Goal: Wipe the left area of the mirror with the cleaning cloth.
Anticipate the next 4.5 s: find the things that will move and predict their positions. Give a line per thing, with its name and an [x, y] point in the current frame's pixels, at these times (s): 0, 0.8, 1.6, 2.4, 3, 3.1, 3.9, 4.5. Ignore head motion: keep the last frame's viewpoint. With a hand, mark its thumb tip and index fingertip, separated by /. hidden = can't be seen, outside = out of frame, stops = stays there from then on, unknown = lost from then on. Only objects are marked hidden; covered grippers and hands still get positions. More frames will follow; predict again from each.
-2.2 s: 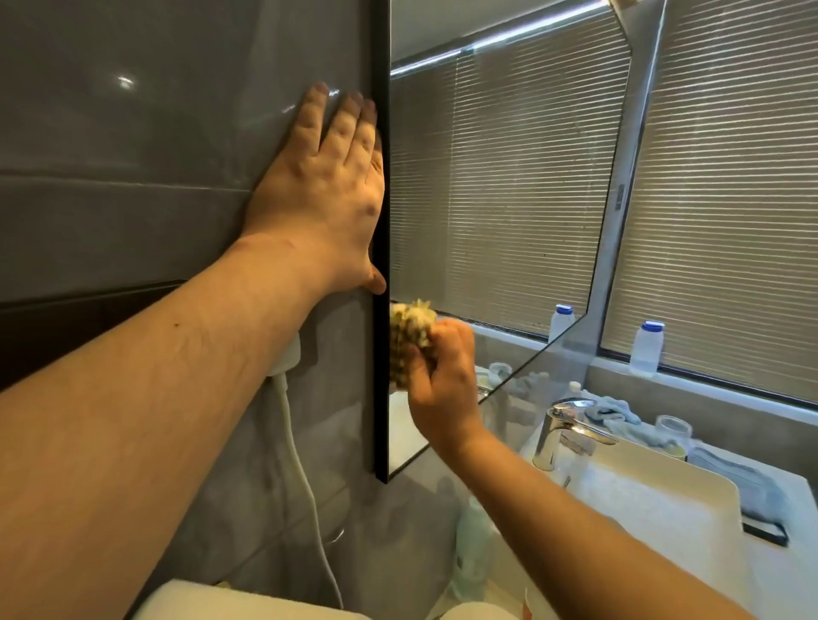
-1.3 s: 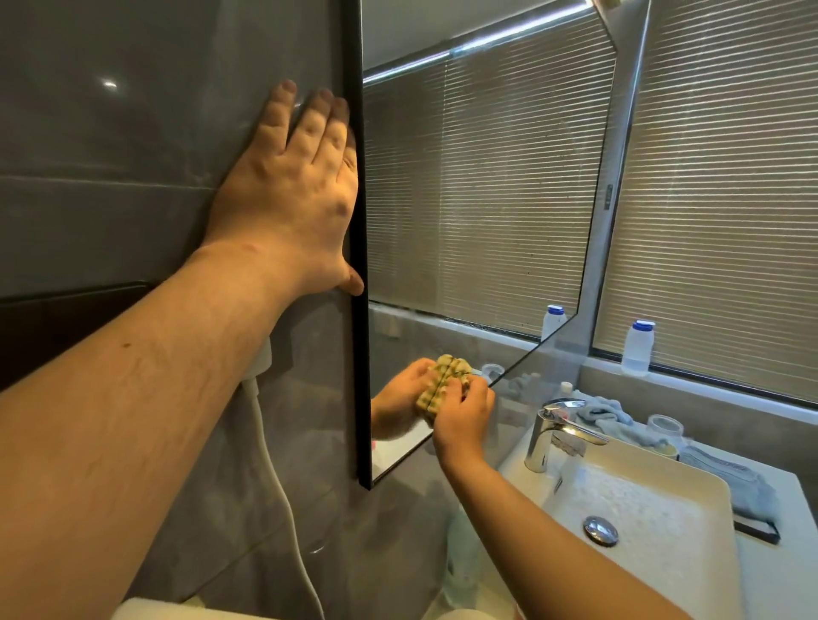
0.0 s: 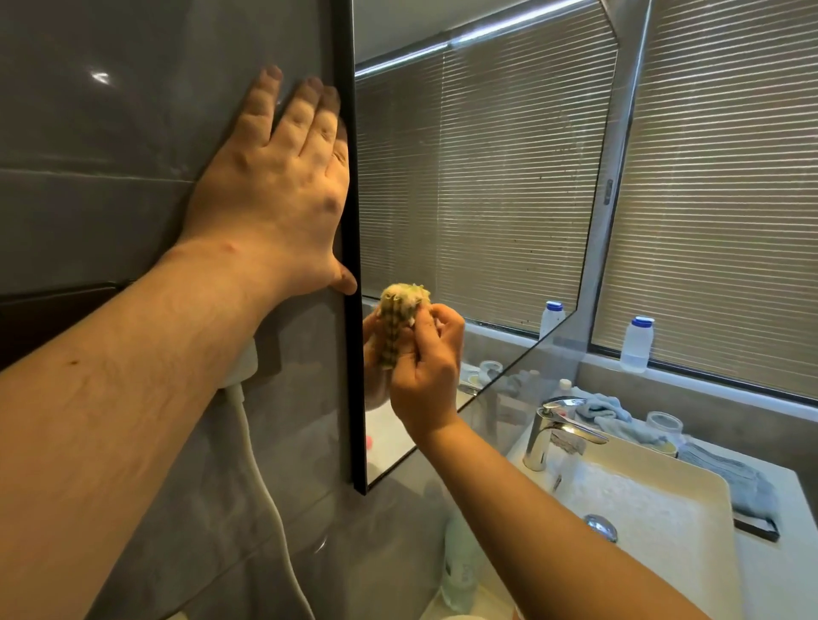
yellow-green checkered cleaning cloth: [404, 313] [445, 352] [423, 417] [467, 366] [410, 395] [430, 376] [461, 330] [498, 365]
left hand: [373, 282]/[346, 117] [373, 284]/[343, 115] [360, 340]/[343, 206] [366, 339]/[346, 207] [372, 344]/[331, 207] [368, 353]/[341, 220] [369, 338]/[344, 211] [375, 338]/[345, 223]
right hand: [411, 328]/[410, 303] [448, 357]/[446, 348] [425, 427]/[420, 427] [474, 362]/[465, 369] [417, 403]/[412, 383] [436, 381]/[435, 369] [471, 334]/[468, 324] [509, 357]/[501, 368]

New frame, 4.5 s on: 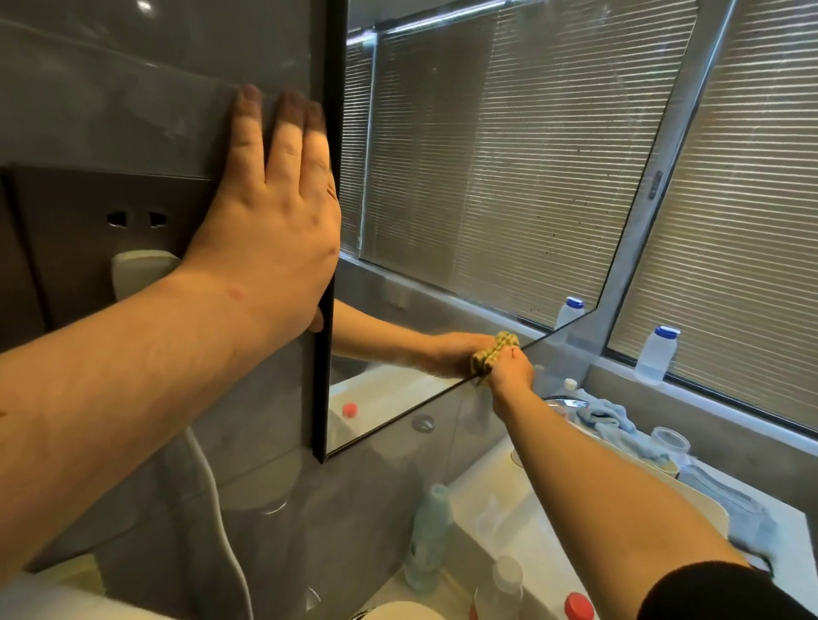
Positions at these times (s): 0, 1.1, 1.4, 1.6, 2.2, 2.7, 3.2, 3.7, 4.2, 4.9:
yellow-green checkered cleaning cloth: [497, 352] [460, 344] [399, 391] [409, 404] [454, 361] [521, 367] [555, 423] [530, 436] [541, 444] [486, 238]
left hand: [350, 294]/[328, 153] [421, 346]/[425, 326] [335, 282]/[329, 130] [369, 270]/[339, 190] [398, 318]/[408, 324] [508, 358]/[506, 335] [620, 294]/[542, 360] [545, 352]/[566, 365] [508, 316]/[453, 328] [336, 132]/outside
right hand: [511, 344]/[500, 355] [463, 346]/[454, 344] [403, 406]/[398, 382] [432, 420]/[416, 376] [508, 350]/[490, 320] [596, 330]/[582, 292] [611, 375]/[584, 371] [601, 376]/[596, 303] [594, 454]/[543, 361] [483, 257]/[502, 213]

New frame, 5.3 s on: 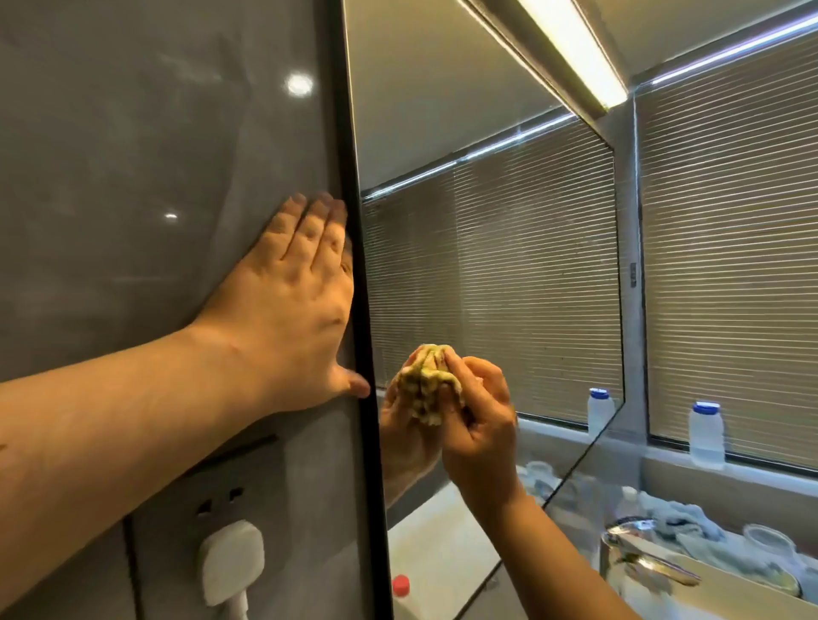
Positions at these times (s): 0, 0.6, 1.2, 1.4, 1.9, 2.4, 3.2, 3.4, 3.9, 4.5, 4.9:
yellow-green checkered cleaning cloth: [435, 380] [417, 341] [446, 290] [404, 351] [393, 273] [407, 409] [540, 382] [535, 370] [516, 307] [540, 344] [462, 242]
left hand: [384, 378]/[344, 215] [358, 372]/[332, 198] [386, 371]/[343, 220] [385, 370]/[341, 212] [380, 365]/[333, 208] [386, 367]/[344, 207] [515, 388]/[523, 382] [526, 372]/[546, 365] [508, 312]/[521, 295] [538, 347]/[553, 342] [457, 250]/[465, 231]
right hand: [448, 385]/[450, 348] [421, 335]/[436, 300] [450, 294]/[453, 262] [415, 370]/[412, 327] [405, 279]/[401, 245] [398, 444]/[401, 400] [542, 382]/[544, 369] [538, 368]/[541, 356] [526, 310]/[524, 291] [549, 344]/[552, 330] [468, 247]/[467, 219]

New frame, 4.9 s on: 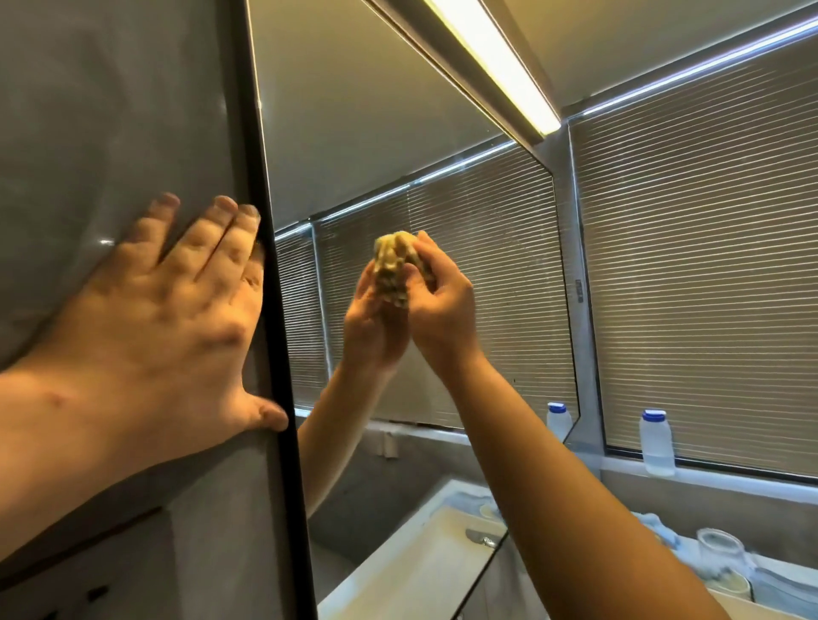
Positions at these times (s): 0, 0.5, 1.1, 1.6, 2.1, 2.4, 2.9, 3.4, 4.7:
yellow-green checkered cleaning cloth: [401, 265] [334, 297] [378, 191] [312, 208] [327, 244] [303, 150] [294, 214] [352, 117] hidden
left hand: [397, 273]/[405, 253] [273, 410]/[208, 260] [293, 397]/[223, 249] [313, 347]/[226, 187] [299, 349]/[233, 192] [297, 346]/[223, 206] [287, 353]/[220, 218] [284, 362]/[222, 223] [266, 130]/outside
right hand: [407, 270]/[405, 241] [349, 310]/[343, 280] [387, 201]/[375, 169] [327, 221]/[321, 184] [342, 252]/[335, 222] [321, 153]/[304, 124] [312, 224]/[304, 184] [363, 124]/[357, 88] unknown

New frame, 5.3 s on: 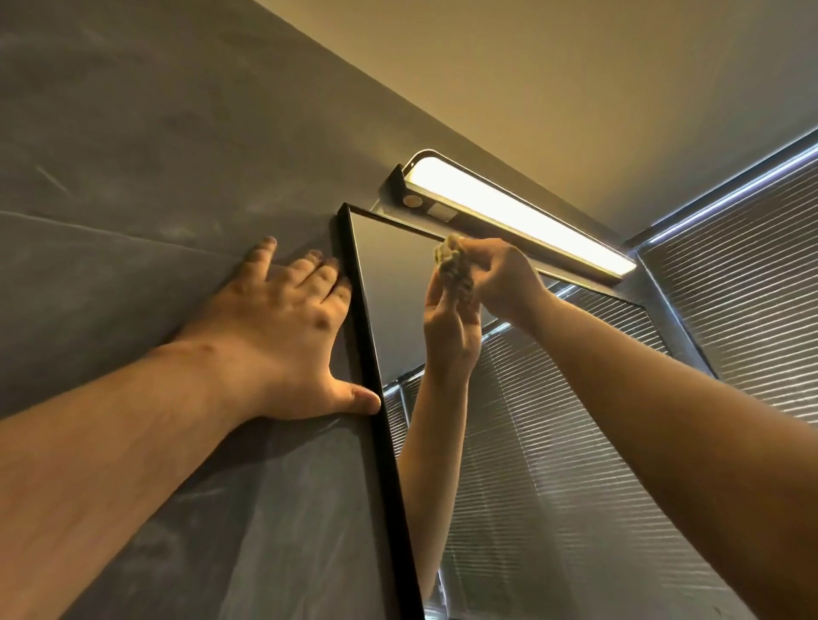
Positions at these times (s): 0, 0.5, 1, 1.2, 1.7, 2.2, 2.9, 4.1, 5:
yellow-green checkered cleaning cloth: [455, 263] [476, 420] [500, 340] [438, 389] [455, 284] [380, 277] [409, 261] [483, 287] [490, 309]
left hand: [390, 397]/[354, 268] [388, 397]/[353, 271] [389, 396]/[354, 272] [389, 397]/[354, 272] [388, 396]/[354, 271] [387, 395]/[356, 268] [385, 407]/[354, 270] [389, 385]/[312, 306] [387, 392]/[320, 297]
right hand: [460, 269]/[451, 271] [489, 427]/[475, 389] [507, 340]/[495, 322] [446, 392]/[434, 356] [461, 282]/[440, 283] [390, 286]/[383, 252] [422, 272]/[414, 240] [501, 295]/[483, 272] [511, 321]/[493, 294]

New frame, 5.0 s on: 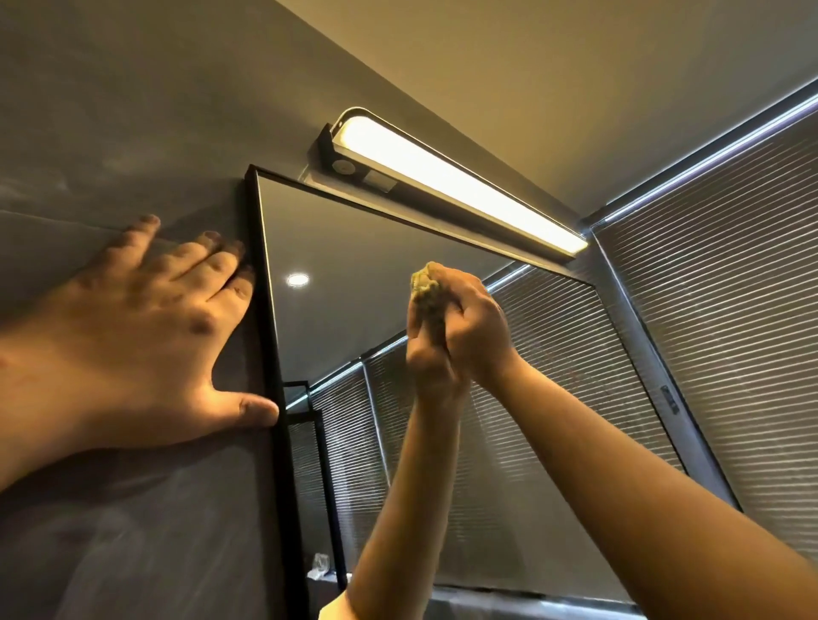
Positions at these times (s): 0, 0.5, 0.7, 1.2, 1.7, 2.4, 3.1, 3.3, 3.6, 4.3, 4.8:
yellow-green checkered cleaning cloth: [428, 289] [438, 311] [414, 319] [518, 356] [417, 353] [574, 441] [402, 401] [378, 409] [520, 433] [330, 535] [402, 390]
left hand: [293, 385]/[224, 277] [297, 397]/[224, 277] [296, 402]/[224, 277] [297, 402]/[226, 276] [291, 409]/[229, 279] [573, 452]/[550, 431] [316, 546]/[282, 395] [308, 492]/[263, 309] [400, 560]/[362, 398] [297, 480]/[266, 304] [294, 475]/[270, 302]
right hand: [449, 302]/[432, 273] [447, 320]/[440, 296] [422, 330]/[418, 296] [525, 360]/[522, 343] [429, 371]/[421, 334] [566, 435]/[570, 420] [419, 419]/[409, 373] [401, 429]/[389, 383] [531, 449]/[525, 417] [352, 569]/[329, 500] [419, 399]/[412, 357]

